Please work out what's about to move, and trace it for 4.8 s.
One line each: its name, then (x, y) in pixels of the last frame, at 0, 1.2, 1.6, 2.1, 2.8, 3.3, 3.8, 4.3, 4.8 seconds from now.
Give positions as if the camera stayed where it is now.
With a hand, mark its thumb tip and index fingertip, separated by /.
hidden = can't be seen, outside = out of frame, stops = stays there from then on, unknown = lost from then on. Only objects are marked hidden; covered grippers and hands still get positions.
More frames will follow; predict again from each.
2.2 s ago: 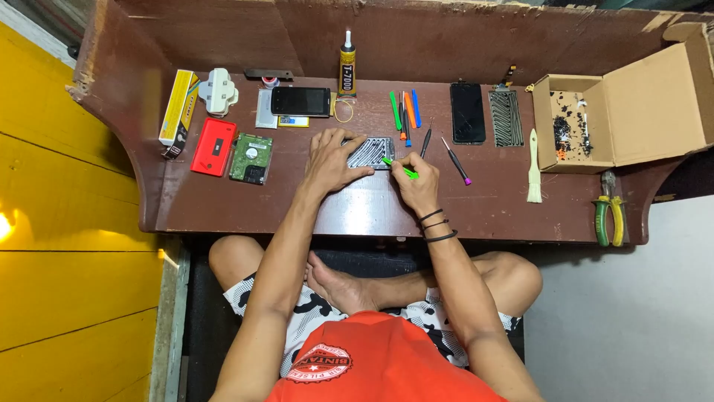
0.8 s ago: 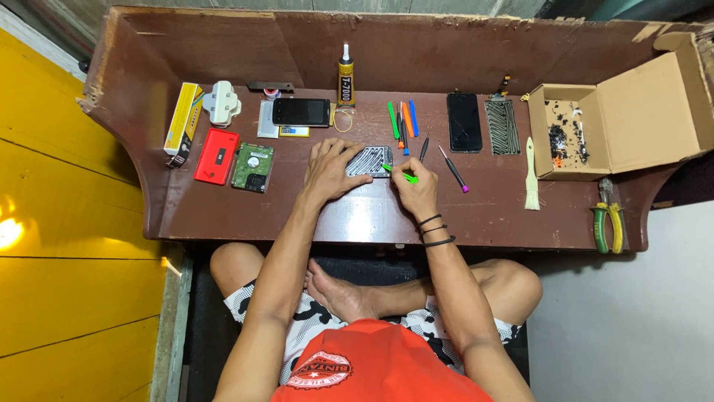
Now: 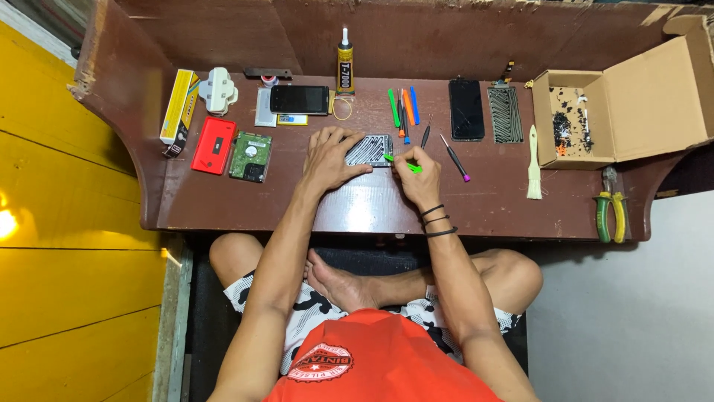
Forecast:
silver phone frame with black striped pattern: (360, 151) (359, 152) (359, 151) (359, 151) (358, 151) (366, 167) (371, 169) (376, 161) (375, 129)
bright green plastic pry tool: (404, 164) (401, 164) (400, 165) (401, 166) (411, 158) (418, 155) stops
left hand: (370, 171)/(363, 137) (370, 172)/(364, 137) (370, 171)/(363, 137) (370, 171)/(362, 137) (373, 172)/(361, 131) (373, 184)/(374, 151) (358, 177)/(384, 159) (381, 200)/(373, 151) (365, 164)/(369, 138)
right hand: (396, 160)/(397, 164) (394, 160)/(394, 163) (392, 161)/(394, 165) (393, 161)/(395, 165) (405, 152)/(406, 155) (414, 146)/(414, 148) stops

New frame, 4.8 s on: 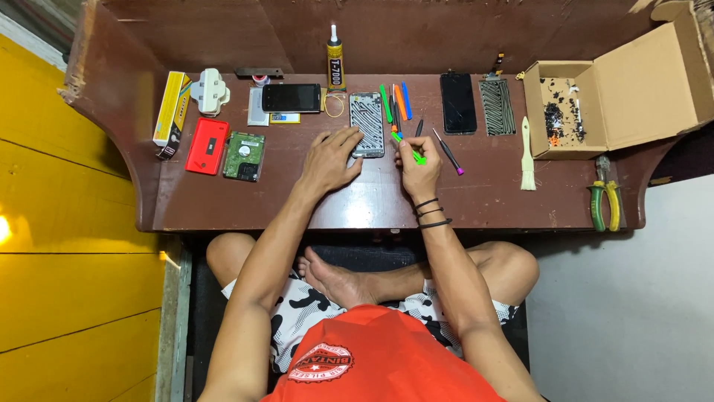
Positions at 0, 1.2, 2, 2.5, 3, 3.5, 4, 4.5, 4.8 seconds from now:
bright green plastic pry tool: (409, 148) (381, 157) stops
right hand: (403, 142)/(404, 143) (376, 152)/(379, 158) (375, 152)/(377, 157) stops

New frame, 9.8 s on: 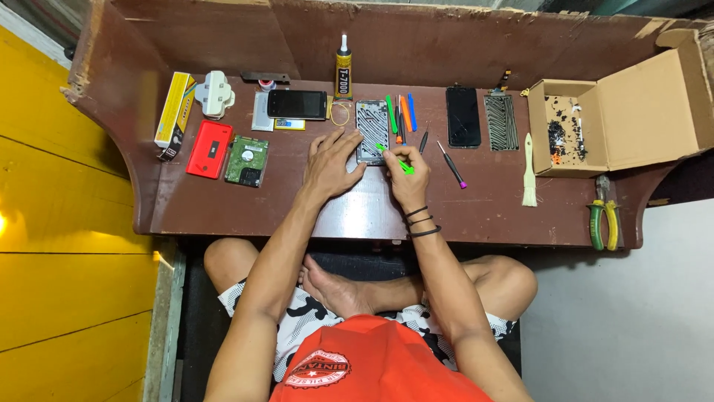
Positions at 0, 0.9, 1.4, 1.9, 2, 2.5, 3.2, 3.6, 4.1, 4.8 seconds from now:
bright green plastic pry tool: (395, 159) (394, 157) (384, 164) (384, 161) (387, 163) (382, 162) stops
right hand: (386, 153)/(390, 153) (395, 156)/(389, 150) (380, 162)/(382, 162) (380, 160)/(380, 160) (384, 161)/(385, 163) (378, 162)/(380, 163) stops

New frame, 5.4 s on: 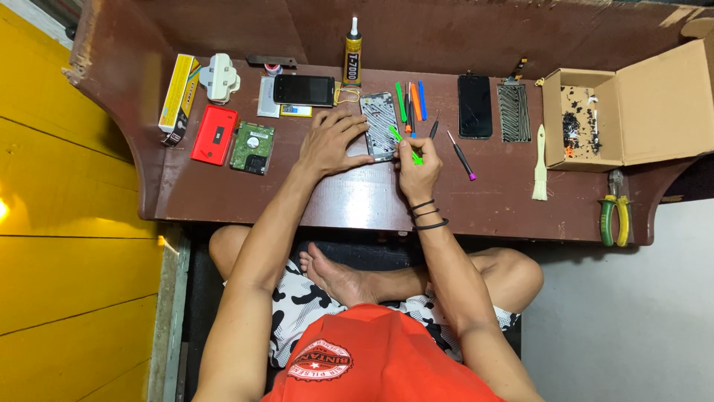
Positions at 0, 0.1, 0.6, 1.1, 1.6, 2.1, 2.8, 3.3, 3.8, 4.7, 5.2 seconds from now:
silver phone frame with black striped pattern: (380, 126) (377, 132) (368, 138) stops
bright green plastic pry tool: (406, 145) (406, 145) (403, 153) (396, 165) stops
right hand: (404, 141)/(404, 142) (405, 140)/(405, 142) (399, 153)/(403, 153) (391, 164)/(395, 165) (394, 164)/(398, 166) (391, 164)/(394, 166) stops

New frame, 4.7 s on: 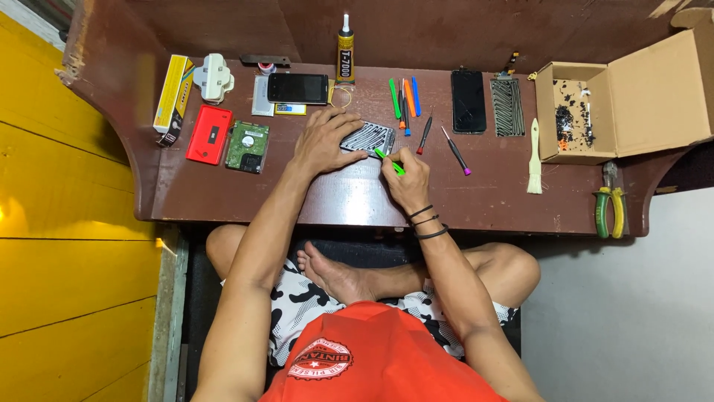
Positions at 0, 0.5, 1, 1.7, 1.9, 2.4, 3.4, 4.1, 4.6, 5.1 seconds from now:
silver phone frame with black striped pattern: (363, 136) (363, 136) (359, 138) (358, 141) (354, 145) stops
bright green plastic pry tool: (389, 162) (389, 161) (405, 151) (408, 149) (405, 149) (402, 149) (387, 145) stops
left hand: (366, 156)/(361, 126) (366, 156)/(361, 125) (365, 155)/(363, 120) (361, 160)/(359, 123) (358, 162)/(351, 125) (366, 149)/(339, 121) (361, 144)/(354, 124) stops
right hand: (385, 159)/(389, 162) (386, 159)/(389, 161) (402, 149)/(404, 152) (405, 146)/(407, 148) (404, 146)/(405, 148) (401, 147)/(403, 147) (382, 143)/(385, 141) stops

